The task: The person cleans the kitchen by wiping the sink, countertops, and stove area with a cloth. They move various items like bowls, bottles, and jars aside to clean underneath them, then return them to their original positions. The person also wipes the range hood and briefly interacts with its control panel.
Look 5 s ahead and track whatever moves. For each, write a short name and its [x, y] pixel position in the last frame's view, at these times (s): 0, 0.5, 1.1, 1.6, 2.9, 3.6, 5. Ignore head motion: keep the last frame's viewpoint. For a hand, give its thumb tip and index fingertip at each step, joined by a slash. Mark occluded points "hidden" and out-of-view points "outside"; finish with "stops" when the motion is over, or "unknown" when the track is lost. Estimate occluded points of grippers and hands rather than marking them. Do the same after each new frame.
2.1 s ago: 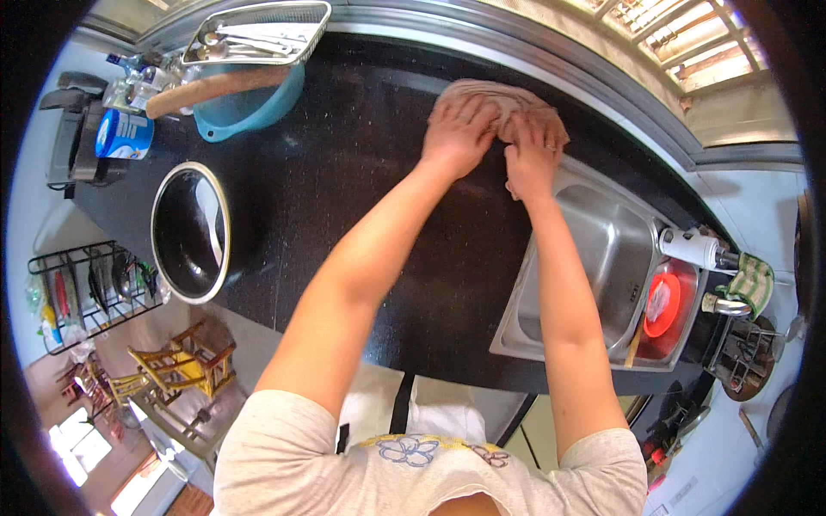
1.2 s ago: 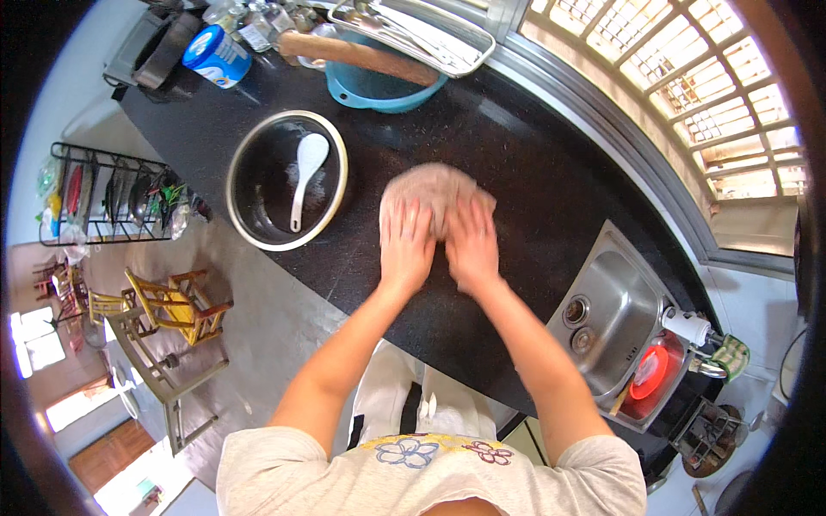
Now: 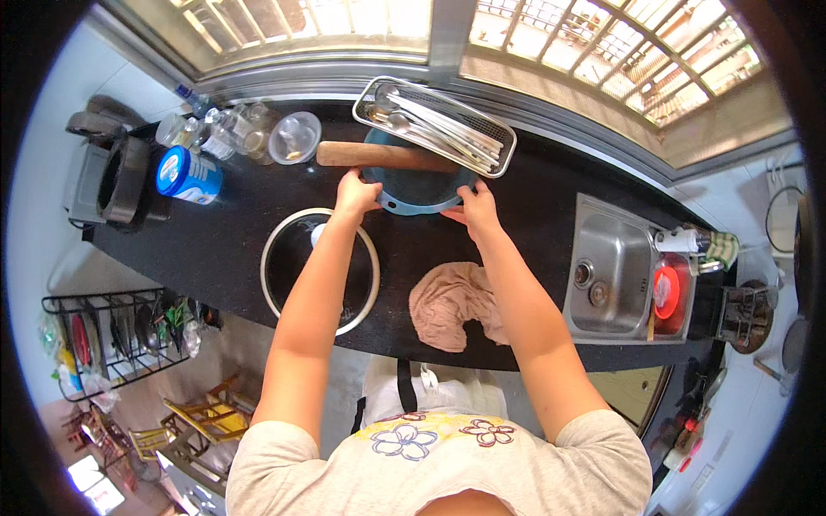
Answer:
beige cleaning cloth: [456, 299] [456, 299] [448, 284] [416, 163] [394, 155] [398, 141] [305, 202]
teal basin with rolling pin and utensil tray: [419, 173] [534, 197] [542, 197] stops
black rice cooker pot with white paddle: [320, 271] [320, 271] [320, 271] [320, 271] [458, 290] [477, 292] [477, 292]
left hand: [382, 186]/[368, 166] [488, 200]/[472, 177] [459, 319]/[465, 292] [412, 191]/[426, 156] [405, 268]/[401, 250] [399, 146]/[401, 128] [296, 217]/[298, 195]
right hand: [460, 188]/[461, 177] [557, 216]/[557, 208] [475, 316]/[471, 290] [407, 190]/[428, 160] [505, 285]/[502, 252] [412, 151]/[419, 132] [310, 219]/[310, 193]

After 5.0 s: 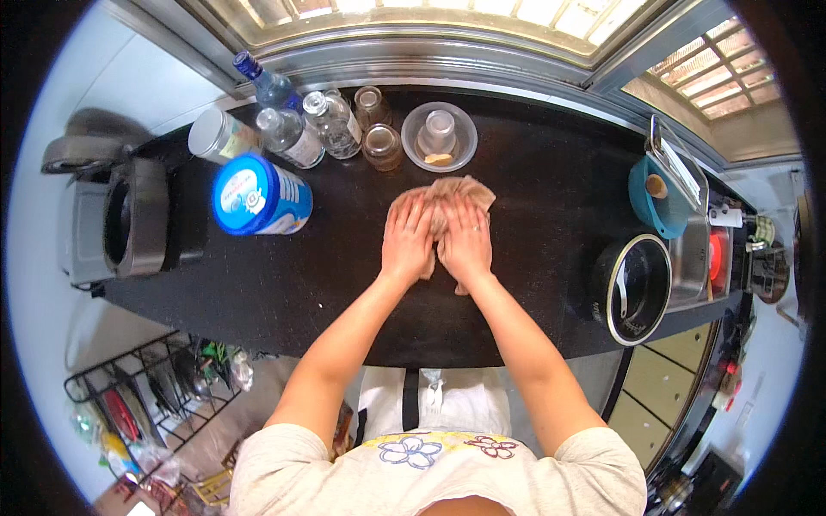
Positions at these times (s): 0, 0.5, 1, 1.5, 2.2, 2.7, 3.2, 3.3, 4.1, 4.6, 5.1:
beige cleaning cloth: [444, 213] [436, 274] [441, 280] [428, 266] [431, 131] [499, 136] [474, 214] [477, 167] [464, 187] [478, 287] [367, 273]
clear plastic bowl with cup inside: [439, 137] [439, 137] [525, 152] [578, 182] stops
left hand: [430, 231]/[429, 204] [423, 248]/[411, 214] [508, 178]/[486, 152] [398, 306]/[406, 277] [456, 169]/[436, 137] [493, 154]/[505, 128] [467, 227]/[477, 196] [481, 170]/[487, 146] [463, 190]/[467, 168] [469, 306]/[486, 288] [358, 294]/[360, 271]
right hand: [447, 231]/[446, 201] [453, 230]/[466, 217] [526, 182]/[539, 175] [446, 295]/[465, 263] [439, 133]/[429, 122] [511, 138]/[517, 125] [478, 220]/[477, 198] [489, 170]/[491, 151] [475, 195]/[474, 169] [493, 317]/[493, 289] [382, 289]/[372, 268]

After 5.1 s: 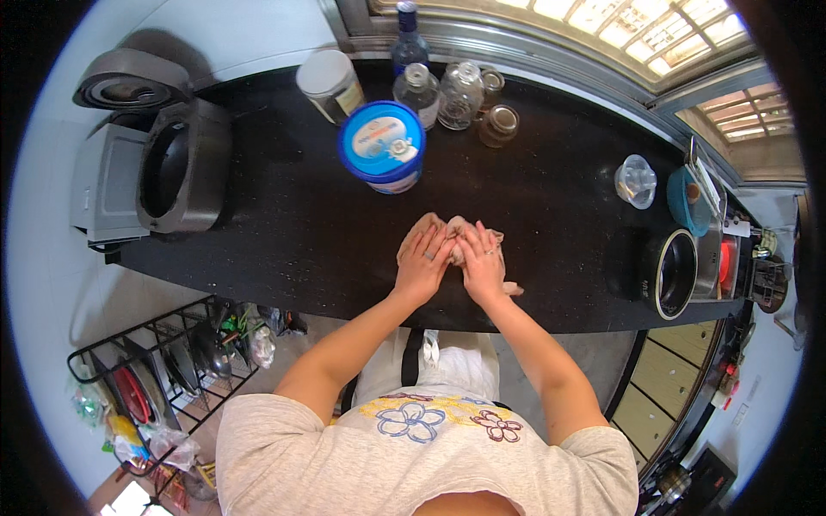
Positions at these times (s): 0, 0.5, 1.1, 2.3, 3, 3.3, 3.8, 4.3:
beige cleaning cloth: [454, 243] [438, 215] [318, 185] [478, 239] [508, 208] [491, 217] stops
blue-lidded formula can: [383, 147] [383, 147] [354, 141] [271, 144] stops
wide amber glass jar: [498, 125] [498, 125] [498, 125] [498, 125] [498, 125] [498, 125] [502, 123] [578, 149]
narrow amber glass jar: [489, 86] [489, 86] [489, 86] [489, 86] [489, 86] [489, 86] [488, 92] [570, 120]
left hand: [445, 262]/[452, 240] [410, 208]/[358, 163] [360, 175]/[310, 138] [456, 265]/[477, 249] [484, 243]/[502, 221] [486, 215]/[478, 180] [509, 141]/[484, 114] [575, 170]/[566, 138]
right hand: [466, 259]/[460, 238] [465, 219]/[464, 192] [342, 214]/[328, 184] [489, 281]/[487, 252] [508, 254]/[512, 219] [515, 149]/[520, 118] [487, 100]/[481, 79] [573, 125]/[575, 107]

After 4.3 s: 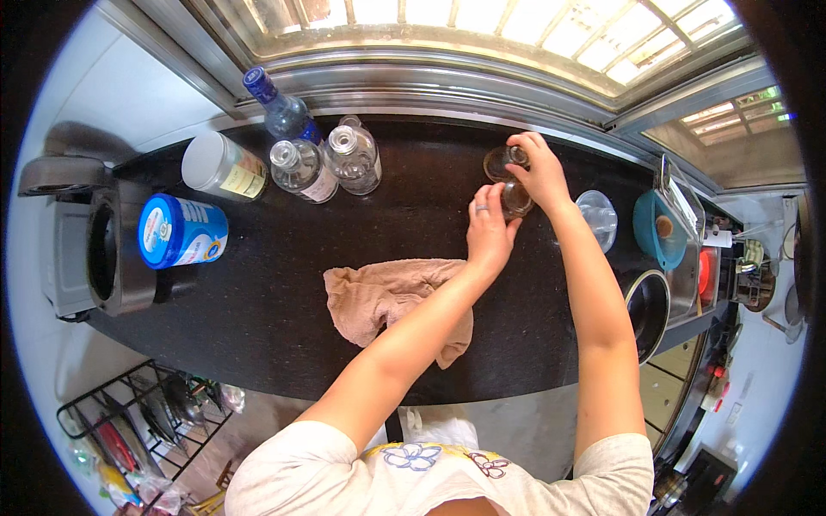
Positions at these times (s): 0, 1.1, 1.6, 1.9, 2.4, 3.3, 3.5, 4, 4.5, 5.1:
wide amber glass jar: [514, 199] [540, 200] stops
narrow amber glass jar: [505, 161] [531, 165] stops
clear glass bottle with white label: [303, 170] [299, 170] [426, 201] [519, 226] [534, 236] stops
clear glass bottle: [352, 157] [354, 160] [481, 222] [549, 258] [564, 269] stops
tall blue-capped bottle: [285, 112] [285, 112] [285, 112] [285, 112] [285, 112] [312, 131] [346, 144] [340, 196] [205, 240] [196, 243]
small clear glass: hidden [350, 132] [350, 132] [350, 132] [350, 132] [430, 145] [491, 153] [472, 176] [297, 237] [269, 248]
left hand: [515, 220]/[500, 184] [328, 183]/[278, 157] [441, 223]/[406, 175] [515, 249]/[506, 198] [495, 248]/[468, 189] [344, 154]/[305, 126] [374, 170]/[335, 137] [368, 214]/[324, 181] [243, 240]/[201, 232] [293, 294]/[262, 276]
right hand: [510, 166]/[512, 143] [347, 184]/[363, 130] [465, 238]/[503, 195] [531, 270]/[572, 243] [556, 282]/[618, 277] [418, 152]/[442, 135] [476, 155]/[508, 146] [456, 179]/[486, 169] [301, 248]/[303, 220] [320, 279]/[319, 245]

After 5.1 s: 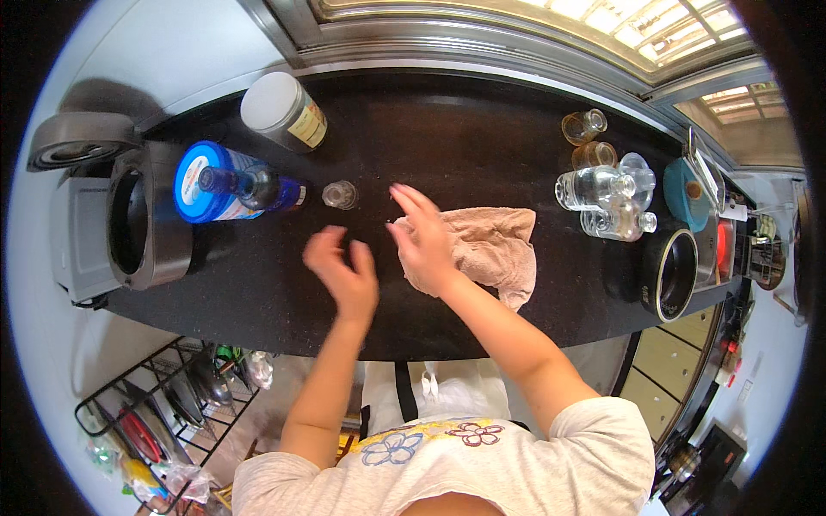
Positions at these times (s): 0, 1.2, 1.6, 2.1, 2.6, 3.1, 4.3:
beige cleaning cloth: [480, 250] [431, 167] [408, 112] [467, 152] [478, 89] [437, 51] [462, 107]
left hand: [362, 245]/[329, 226] [424, 192]/[417, 160] [414, 119]/[404, 104] [456, 161]/[463, 140] [464, 98]/[473, 84] [429, 57]/[420, 44] [455, 120]/[458, 99]
right hand: [393, 227]/[395, 191] [452, 186]/[443, 161] [421, 113]/[408, 105] [479, 164]/[472, 151] [491, 100]/[494, 85] [450, 64]/[447, 52] [476, 121]/[474, 103]

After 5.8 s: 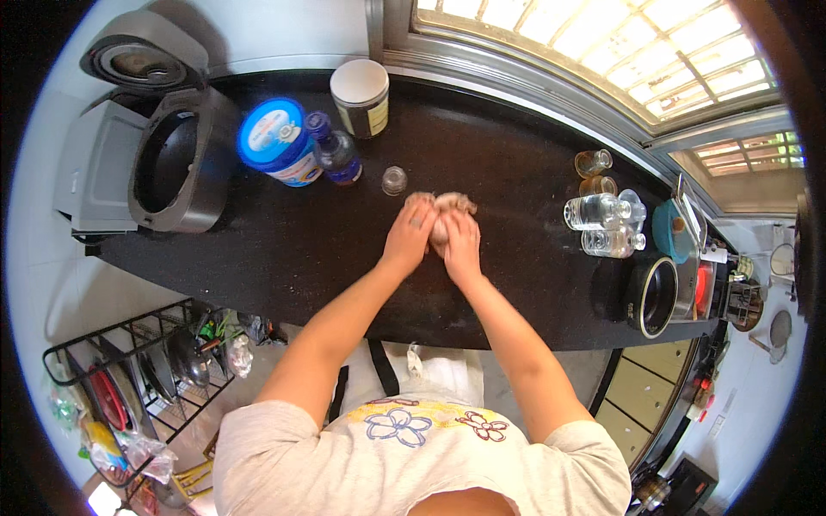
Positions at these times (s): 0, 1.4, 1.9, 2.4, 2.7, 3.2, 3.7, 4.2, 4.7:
beige cleaning cloth: [443, 217] [435, 287] stops
clear glass bottle with white label: [595, 212] [595, 212] [595, 212] [594, 213] [580, 205] [509, 147] [509, 122] stops
clear glass bottle: [612, 241] [612, 241] [612, 241] [603, 244] [593, 234] [538, 172] [536, 145] [517, 160] [474, 151]
tall blue-capped bottle: [334, 152] [427, 95] [435, 85] stops
small clear glass: [394, 181] [460, 129] [482, 111] stops
left hand: [427, 229]/[434, 213] [430, 132]/[401, 98] [430, 146]/[398, 113] [576, 237]/[586, 186] [570, 226]/[572, 184] [510, 171]/[492, 127] [501, 159]/[463, 119] [471, 139]/[443, 105] [447, 156]/[426, 142]
right hand: [444, 236]/[444, 215] [449, 142]/[461, 119] [486, 164]/[517, 145] [579, 244]/[609, 249] [569, 238]/[596, 235] [515, 186]/[548, 169] [513, 158]/[545, 143] [494, 177]/[527, 156] [452, 169]/[492, 148]

